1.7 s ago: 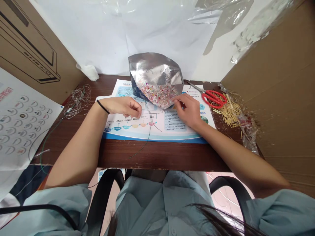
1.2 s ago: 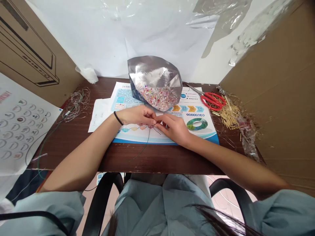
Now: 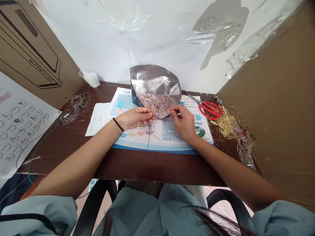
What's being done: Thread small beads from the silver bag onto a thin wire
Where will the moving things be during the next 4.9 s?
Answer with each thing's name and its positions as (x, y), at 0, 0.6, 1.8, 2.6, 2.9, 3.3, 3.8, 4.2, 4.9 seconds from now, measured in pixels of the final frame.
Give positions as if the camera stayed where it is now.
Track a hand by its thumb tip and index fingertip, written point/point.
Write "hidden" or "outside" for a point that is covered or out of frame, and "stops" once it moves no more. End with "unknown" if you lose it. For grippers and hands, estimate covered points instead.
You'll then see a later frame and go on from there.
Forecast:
left hand: (155, 117)/(154, 116) (155, 118)/(155, 115) (159, 119)/(158, 120) (158, 118)/(158, 117) (161, 118)/(158, 120) (159, 120)/(158, 119) (160, 120)/(159, 118) (162, 122)/(161, 120) (163, 124)/(161, 120)
right hand: (173, 111)/(170, 111) (171, 114)/(168, 115) (166, 117)/(163, 119) (166, 118)/(165, 121) (166, 118)/(165, 121) (165, 119)/(163, 122) (164, 119)/(163, 123) (164, 120)/(162, 123) (162, 121)/(160, 124)

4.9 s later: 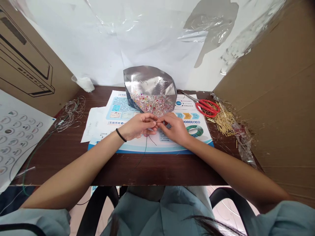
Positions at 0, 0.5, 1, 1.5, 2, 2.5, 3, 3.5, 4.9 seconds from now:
left hand: (160, 125)/(158, 121) (158, 124)/(158, 117) (152, 117)/(153, 111) (151, 120)/(154, 114) (152, 121)/(155, 115) (154, 123)/(161, 110) (144, 100)/(148, 100) (133, 95)/(135, 95) (160, 114)/(160, 115)
right hand: (159, 122)/(157, 125) (158, 122)/(157, 124) (160, 122)/(159, 124) (166, 118)/(165, 122) (176, 107)/(171, 108) (158, 125)/(156, 125) (160, 123)/(158, 126) (159, 125)/(157, 128) (166, 116)/(163, 117)

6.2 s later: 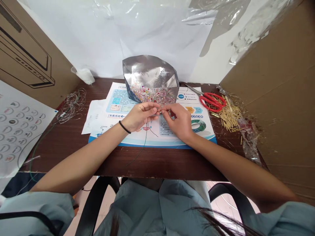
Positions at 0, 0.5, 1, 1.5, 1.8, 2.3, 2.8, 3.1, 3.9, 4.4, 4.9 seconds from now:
left hand: (159, 110)/(158, 107) (159, 110)/(157, 107) (160, 111)/(158, 108) (160, 110)/(158, 109) (160, 110)/(158, 109) (162, 112)/(159, 111) (162, 113)/(159, 113) (161, 113)/(157, 114) (145, 99)/(141, 104) (152, 107)/(149, 110) (155, 109)/(151, 111)
right hand: (164, 110)/(162, 112) (163, 110)/(162, 112) (164, 111)/(162, 113) (164, 111)/(162, 114) (164, 111)/(162, 114) (164, 111)/(162, 115) (163, 111)/(158, 112) (162, 112)/(158, 113) (165, 114)/(164, 115) (172, 111)/(169, 114) (205, 91)/(201, 93)

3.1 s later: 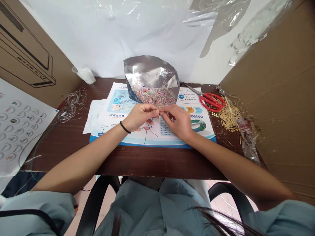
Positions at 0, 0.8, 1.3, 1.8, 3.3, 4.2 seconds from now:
thin dark green wire: (147, 129) (146, 129) (146, 130) (146, 133) (137, 135) (140, 132)
left hand: (161, 113)/(158, 114) (146, 99)/(142, 104) (153, 106)/(149, 109) (156, 108)/(152, 111) (146, 113)/(146, 113) (145, 112)/(144, 113)
right hand: (162, 112)/(159, 113) (166, 113)/(165, 115) (172, 111)/(169, 114) (205, 91)/(201, 93) (188, 112)/(184, 114) (188, 111)/(186, 112)

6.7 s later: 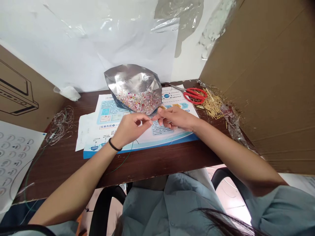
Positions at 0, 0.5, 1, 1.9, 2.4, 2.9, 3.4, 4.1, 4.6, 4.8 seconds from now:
thin dark green wire: (133, 144) (131, 119) (130, 117) (134, 128) (131, 117) (131, 116) (125, 161) (124, 163) (132, 160) (132, 156)
left hand: (152, 123)/(150, 126) (158, 130)/(158, 133) (154, 123)/(152, 128) (168, 148)/(173, 150) (155, 123)/(154, 129) (154, 122)/(152, 128) (156, 123)/(152, 131) (153, 121)/(151, 126) (157, 122)/(157, 123) (160, 117)/(161, 117)
right hand: (155, 108)/(156, 122) (159, 109)/(164, 114) (151, 118)/(158, 126) (176, 93)/(177, 100) (160, 131)/(163, 138) (162, 129)/(165, 137) (157, 132)/(157, 127) (169, 108)/(170, 111) (174, 101)/(175, 103) (173, 99)/(175, 101)

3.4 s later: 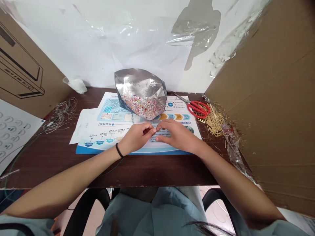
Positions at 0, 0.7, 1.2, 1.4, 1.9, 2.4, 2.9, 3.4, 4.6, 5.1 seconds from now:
thin dark green wire: (118, 163) (116, 166) (125, 163) (126, 160) (127, 159) (126, 161) (128, 160) (127, 160) (132, 152) (131, 152)
left hand: (156, 130)/(151, 137) (153, 127)/(150, 132) (157, 129)/(157, 130) (161, 124)/(162, 125) (165, 121)/(164, 124) (162, 117)/(160, 122) (162, 120)/(161, 119) (162, 121)/(161, 121) (163, 121)/(159, 123) (154, 110)/(149, 115)
right hand: (155, 139)/(156, 134) (172, 117)/(171, 120) (177, 111)/(178, 113) (177, 109)/(178, 111) (177, 108)/(177, 111) (167, 116)/(166, 119) (166, 120)/(165, 124) (165, 121)/(164, 124) (163, 121)/(159, 121) (166, 123)/(167, 122)

